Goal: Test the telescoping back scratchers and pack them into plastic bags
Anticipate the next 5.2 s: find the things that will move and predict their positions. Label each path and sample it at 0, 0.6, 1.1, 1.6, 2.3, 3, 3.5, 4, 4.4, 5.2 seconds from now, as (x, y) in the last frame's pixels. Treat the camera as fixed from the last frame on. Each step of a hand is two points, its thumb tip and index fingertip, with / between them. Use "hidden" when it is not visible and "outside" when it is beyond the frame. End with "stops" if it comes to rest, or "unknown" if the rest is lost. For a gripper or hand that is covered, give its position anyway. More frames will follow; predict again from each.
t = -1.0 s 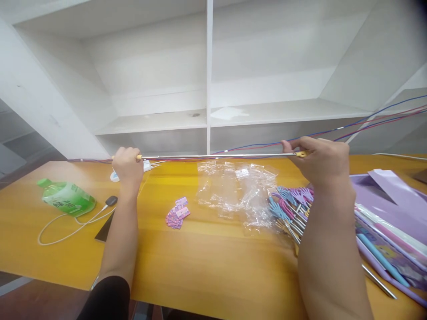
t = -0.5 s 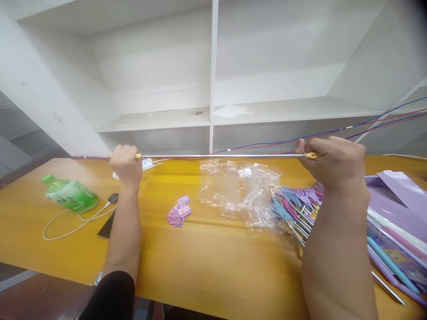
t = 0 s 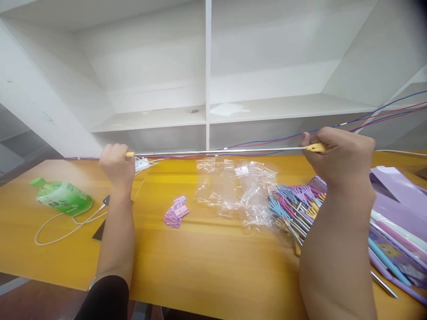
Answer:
yellow telescoping back scratcher: (220, 151) (222, 152) (222, 151) (213, 156) (208, 163) (208, 163) (198, 179) (198, 177) (199, 177) (231, 149)
left hand: (126, 157)/(125, 160) (126, 159)/(124, 161) (123, 159)/(123, 162) (138, 162)/(138, 165) (155, 166)/(159, 171) (154, 166)/(159, 172) (181, 178)/(186, 183) (180, 176)/(186, 181) (186, 178)/(190, 183) (211, 186)/(210, 190)
right hand: (306, 138)/(320, 150) (310, 137)/(325, 152) (309, 135)/(324, 150) (273, 140)/(284, 156) (252, 150)/(253, 163) (252, 155)/(254, 165) (220, 177)/(216, 180) (221, 176)/(216, 177) (221, 173)/(219, 176) (225, 155)/(226, 165)

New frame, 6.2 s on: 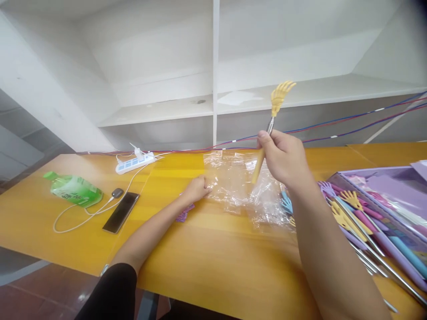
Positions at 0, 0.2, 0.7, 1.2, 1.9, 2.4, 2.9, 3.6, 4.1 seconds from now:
yellow telescoping back scratcher: (269, 132) (268, 133) (267, 133) (254, 133) (228, 163) (240, 154) (239, 171) stops
clear plastic bag: (213, 173) (215, 173) (216, 170) (200, 166) (192, 163) (186, 162) (178, 159) (187, 156) (188, 159)
left hand: (210, 190)/(207, 181) (209, 189)/(207, 183) (212, 191)/(207, 184) (205, 160)/(203, 162) (200, 172)/(195, 160) (197, 180)/(194, 147) (200, 174)/(186, 143) (191, 160)/(192, 149) (192, 161)/(193, 152)
right hand: (260, 132)/(261, 149) (258, 133)/(260, 151) (259, 133)/(261, 151) (248, 134)/(252, 156) (209, 173)/(215, 177) (238, 151)/(239, 173) (238, 168)/(257, 184) (239, 165)/(254, 182) (236, 168)/(253, 183)

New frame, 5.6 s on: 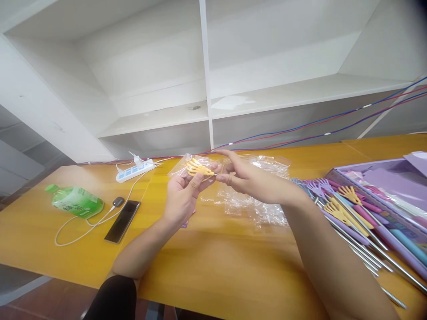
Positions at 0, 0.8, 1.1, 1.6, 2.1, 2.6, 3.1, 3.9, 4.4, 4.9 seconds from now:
yellow telescoping back scratcher: (219, 176) (206, 164) (208, 163) (215, 170) (191, 180) (186, 169) (176, 173) (170, 173) (165, 173) (168, 176)
clear plastic bag: (192, 166) (182, 157) (182, 158) (181, 168) (168, 176) (156, 172) (160, 173) (166, 171) (156, 173) (164, 175)
left hand: (204, 171)/(210, 167) (179, 155)/(185, 152) (185, 158)/(188, 155) (200, 169)/(202, 165) (214, 176)/(214, 170) (199, 165)/(202, 160) (205, 170)/(206, 162) (207, 172)/(213, 168) (204, 169)/(207, 166) (199, 166)/(194, 163)
right hand: (214, 175)/(213, 155) (226, 170)/(233, 180) (226, 168)/(233, 179) (239, 170)/(242, 179) (216, 179)/(214, 166) (232, 169)/(235, 167) (220, 170)/(222, 172) (214, 173)/(213, 163) (209, 171)/(210, 166) (209, 158)/(216, 159)

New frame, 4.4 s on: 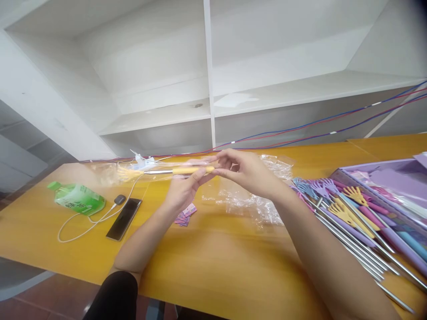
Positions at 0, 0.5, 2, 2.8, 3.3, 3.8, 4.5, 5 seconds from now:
yellow telescoping back scratcher: (167, 172) (169, 174) (170, 178) (170, 171) (171, 169) (171, 173) (175, 165) (179, 164)
clear plastic bag: (157, 172) (165, 173) (167, 177) (165, 170) (167, 168) (164, 171) (168, 161) (170, 158)
left hand: (206, 168)/(209, 165) (201, 164)/(196, 161) (204, 168)/(200, 163) (206, 168)/(205, 165) (209, 171)/(209, 168) (217, 178)/(214, 172) (217, 185)/(214, 175) (217, 189)/(214, 178)
right hand: (211, 170)/(212, 164) (212, 157)/(218, 157) (208, 170)/(204, 165) (211, 167)/(207, 154) (210, 167)/(212, 168) (209, 166)/(211, 168) (204, 178)/(218, 174) (209, 172)/(225, 184)

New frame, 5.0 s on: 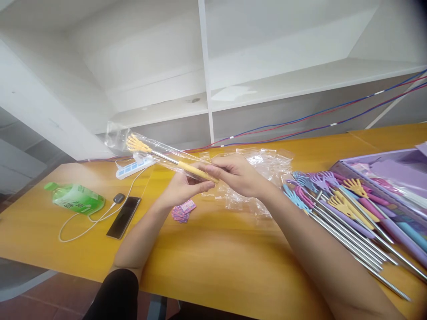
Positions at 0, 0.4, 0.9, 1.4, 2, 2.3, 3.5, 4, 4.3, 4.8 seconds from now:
yellow telescoping back scratcher: (173, 161) (174, 161) (167, 166) (173, 149) (178, 151) (223, 182) (406, 199) stops
clear plastic bag: (164, 155) (165, 155) (148, 159) (147, 128) (166, 139) (213, 173) (400, 194) (410, 200) stops
left hand: (214, 186)/(211, 174) (215, 189)/(211, 178) (213, 185)/(209, 196) (214, 189)/(201, 205) (212, 185)/(205, 207) (248, 226)/(241, 234) (262, 253)/(253, 255) stops
right hand: (205, 168)/(222, 180) (209, 167)/(217, 184) (206, 168)/(211, 189) (208, 167)/(218, 185) (211, 162)/(221, 177) (236, 192)/(241, 193) (385, 197)/(400, 207) (353, 205)/(364, 209) (353, 204)/(361, 206) (359, 198)/(368, 202)

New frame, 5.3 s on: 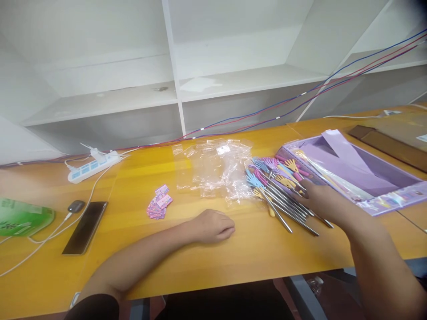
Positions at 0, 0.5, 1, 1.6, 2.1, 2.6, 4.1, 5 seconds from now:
purple scratcher claw on metal rod: hidden (312, 187) (222, 148) (297, 92) (286, 109) (259, 117) (217, 130) (224, 138)
purple handle grip: hidden (318, 190) (189, 157) (176, 163) (205, 178) (208, 179) (149, 154) (148, 162)
left hand: (233, 230)/(226, 234) (232, 231)/(226, 235) (187, 150)/(201, 147) (185, 158)/(170, 170) (219, 176)/(199, 182) (224, 179)/(203, 184) (159, 150)/(153, 161) (123, 136)/(137, 156)

